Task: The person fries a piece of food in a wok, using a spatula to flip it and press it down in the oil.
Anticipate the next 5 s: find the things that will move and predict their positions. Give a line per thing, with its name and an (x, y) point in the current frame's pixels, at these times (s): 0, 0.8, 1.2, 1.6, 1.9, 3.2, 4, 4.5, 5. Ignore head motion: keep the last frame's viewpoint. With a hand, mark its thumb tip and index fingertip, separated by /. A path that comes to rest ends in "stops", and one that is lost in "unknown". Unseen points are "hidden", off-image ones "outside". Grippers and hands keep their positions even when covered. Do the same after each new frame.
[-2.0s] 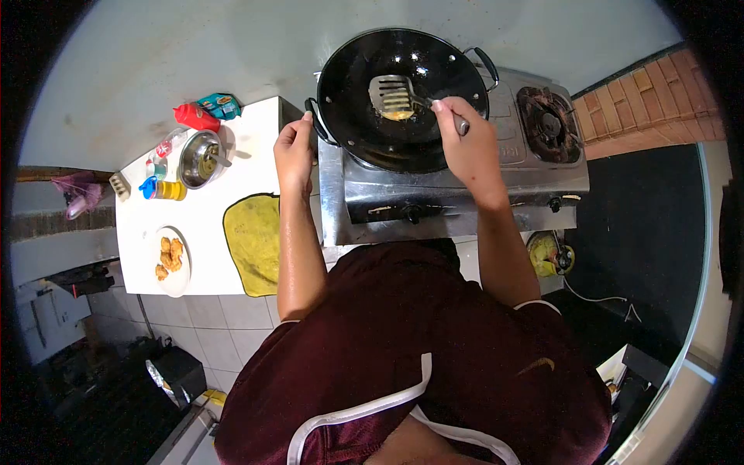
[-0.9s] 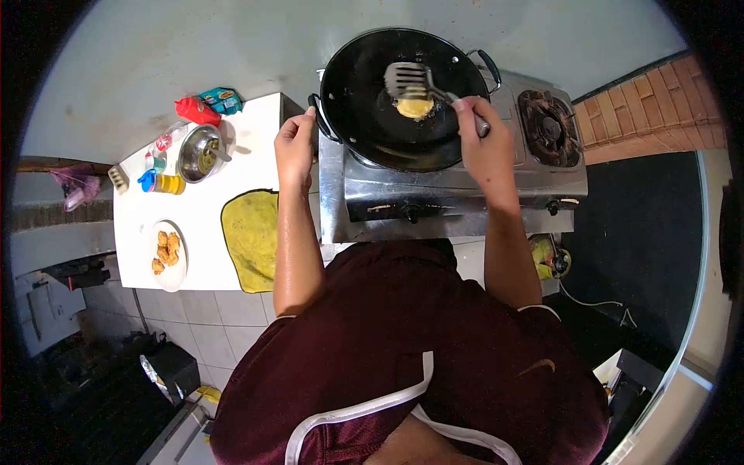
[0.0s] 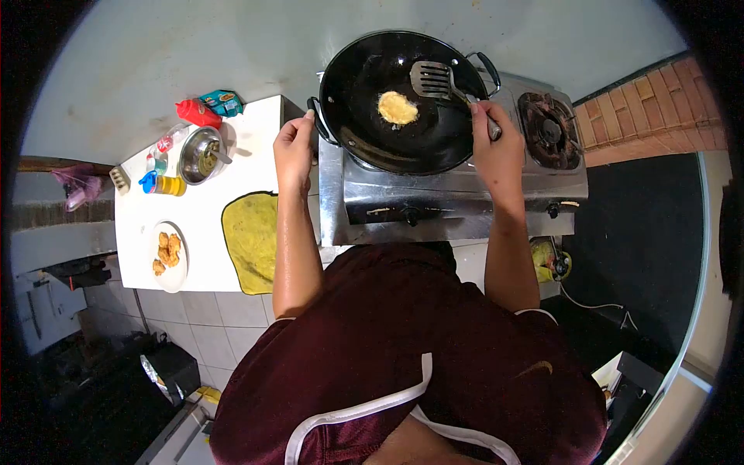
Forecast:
metal slotted spatula: (451, 88) (437, 108) (441, 125) (440, 113) (430, 108) (422, 101) (435, 97) (440, 109) (436, 101)
golden battered fritter: (398, 108) (390, 116) (389, 133) (399, 123) (391, 116) (394, 111) (418, 114) (396, 109) (407, 112)
left hand: (310, 109)/(315, 124) (308, 109)/(313, 124) (287, 111)/(298, 121) (287, 111)/(297, 122) (295, 111)/(304, 124) (301, 110)/(310, 121) stops
right hand: (476, 105)/(478, 106) (481, 112)/(474, 115) (497, 131)/(484, 132) (479, 120)/(476, 120) (460, 117)/(460, 116) (449, 122)/(447, 118) (461, 117)/(459, 116) (466, 119)/(464, 118) (463, 114)/(461, 111)

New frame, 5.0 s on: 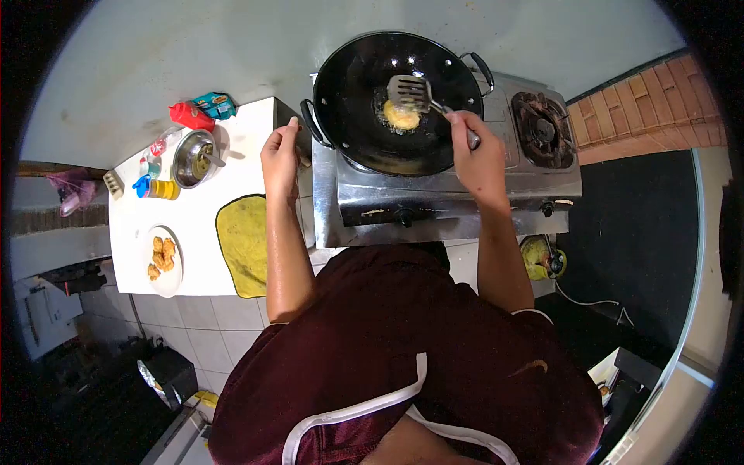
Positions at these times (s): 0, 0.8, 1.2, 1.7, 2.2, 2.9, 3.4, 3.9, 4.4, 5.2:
metal slotted spatula: (430, 102) (455, 100) (440, 102) (441, 99) (424, 111) (459, 111) (457, 94) (451, 106) (441, 107) (429, 109)
golden battered fritter: (401, 114) (408, 112) (397, 102) (403, 110) (403, 115) (397, 112) (397, 112) (397, 112) (388, 111) (372, 127)
left hand: (294, 118)/(301, 128) (291, 118)/(298, 128) (290, 119)/(298, 129) (290, 119)/(299, 129) (291, 120)/(300, 131) (292, 123)/(300, 134) (294, 123)/(302, 132) (286, 122)/(295, 133) (288, 121)/(297, 130) (258, 118)/(274, 127)
right hand: (457, 115)/(455, 112) (484, 109)/(483, 109) (463, 108)/(465, 111) (473, 108)/(471, 111) (459, 114)/(459, 116) (485, 112)/(485, 116) (477, 100)/(479, 102) (479, 91)/(478, 98) (479, 89)/(473, 97) (477, 111)/(467, 118)

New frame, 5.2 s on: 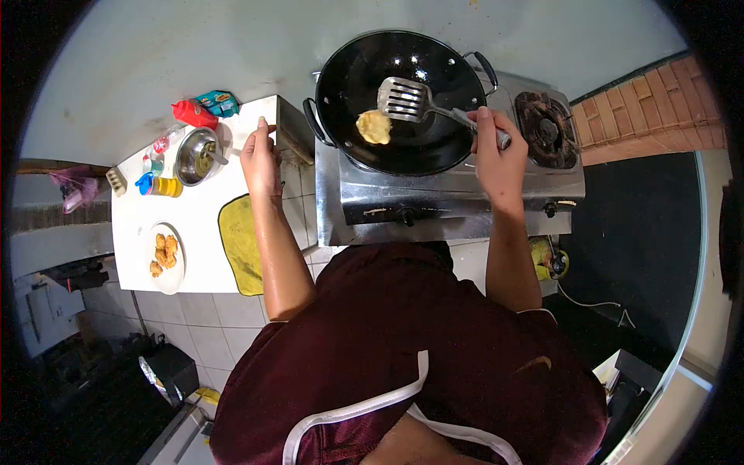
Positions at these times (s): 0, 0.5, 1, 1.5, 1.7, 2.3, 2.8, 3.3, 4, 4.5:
metal slotted spatula: (431, 108) (428, 112) (439, 107) (439, 102) (450, 113) (463, 103) (444, 99) (435, 106) (462, 100) (467, 96)
golden battered fritter: (373, 127) (389, 119) (398, 110) (406, 114) (401, 112) (415, 122) (418, 114) (408, 122) (412, 111) (403, 99)
left hand: (261, 117)/(277, 126) (274, 117)/(288, 127) (282, 116)/(295, 127) (283, 115)/(297, 128) (281, 116)/(296, 128) (285, 116)/(300, 128) (289, 117)/(303, 130) (288, 117)/(303, 131) (286, 114)/(300, 126) (290, 112)/(304, 124)
right hand: (480, 110)/(469, 118) (463, 113)/(462, 115) (469, 109)/(467, 109) (470, 109)/(469, 109) (481, 110)/(480, 111) (488, 104)/(489, 105) (471, 102)/(470, 101) (464, 106)/(466, 106) (483, 100)/(485, 100) (485, 93)/(487, 95)

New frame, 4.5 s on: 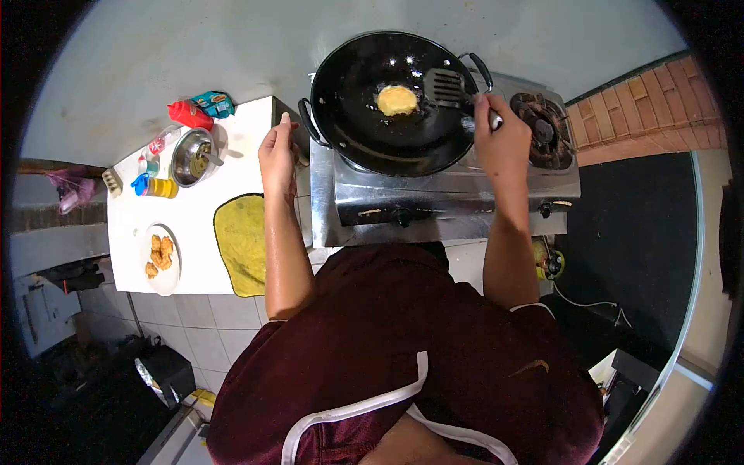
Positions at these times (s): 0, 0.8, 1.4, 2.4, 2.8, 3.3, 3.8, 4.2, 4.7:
metal slotted spatula: (462, 96) (436, 106) (456, 100) (444, 101) (459, 98) (467, 102) (462, 98) (453, 97) (442, 114)
golden battered fritter: (396, 100) (405, 101) (419, 112) (409, 99) (400, 101) (427, 108) (414, 112) (417, 106) (399, 106)
left hand: (285, 113)/(299, 125) (285, 109)/(299, 121) (290, 107)/(302, 119) (274, 128)/(287, 137) (276, 137)/(287, 145) (291, 174)/(303, 182) (294, 133)/(299, 141) (305, 112)/(303, 124) (307, 113)/(307, 125)
right hand: (480, 94)/(482, 96) (464, 101)/(467, 102) (482, 95)/(484, 99) (470, 101)/(471, 101) (481, 95)/(479, 94) (483, 98)/(477, 96) (485, 100)/(479, 98) (474, 108)/(470, 104) (465, 114)/(464, 113)

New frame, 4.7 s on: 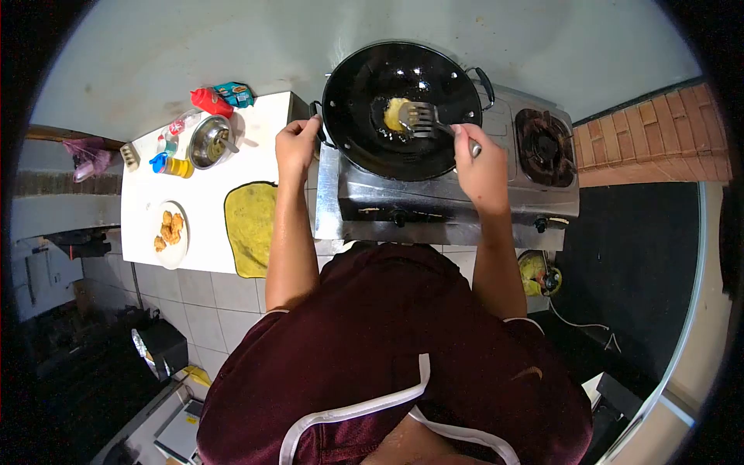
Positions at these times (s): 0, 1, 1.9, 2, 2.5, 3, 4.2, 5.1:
metal slotted spatula: (437, 126) (452, 110) (446, 107) (455, 108) (424, 118) (448, 113) stops
golden battered fritter: (399, 115) (416, 125) (397, 122) (399, 124) (400, 131) (410, 131) (407, 118) (398, 116)
right hand: (458, 127)/(459, 126) (474, 115)/(474, 116) (468, 119)/(468, 119) (475, 117)/(475, 115) (451, 123)/(452, 123) (474, 120)/(473, 120) (469, 118)/(469, 116) (470, 116)/(469, 115)

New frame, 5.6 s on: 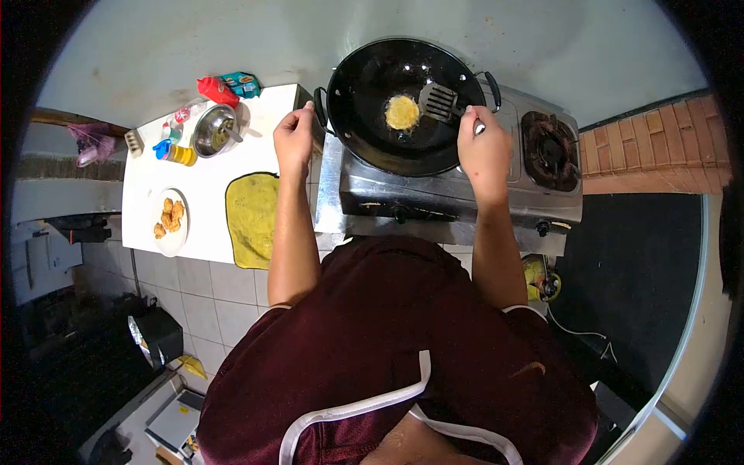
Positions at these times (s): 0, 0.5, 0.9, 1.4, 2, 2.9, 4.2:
metal slotted spatula: (452, 110) (440, 110) (430, 108) (436, 112) (425, 113) (440, 113) (442, 109)
golden battered fritter: (402, 113) (391, 116) (385, 121) (397, 112) (394, 110) (406, 118) (407, 113)
left hand: (309, 102)/(315, 113) (298, 106)/(303, 116) (289, 108)/(296, 117) (301, 104)/(308, 114) (316, 99)/(316, 113) stops
right hand: (468, 105)/(471, 108) (477, 108)/(472, 113) (462, 114)/(458, 112) (455, 122)/(458, 118) (445, 133)/(448, 127) (462, 119)/(462, 117) (465, 115)/(464, 117)

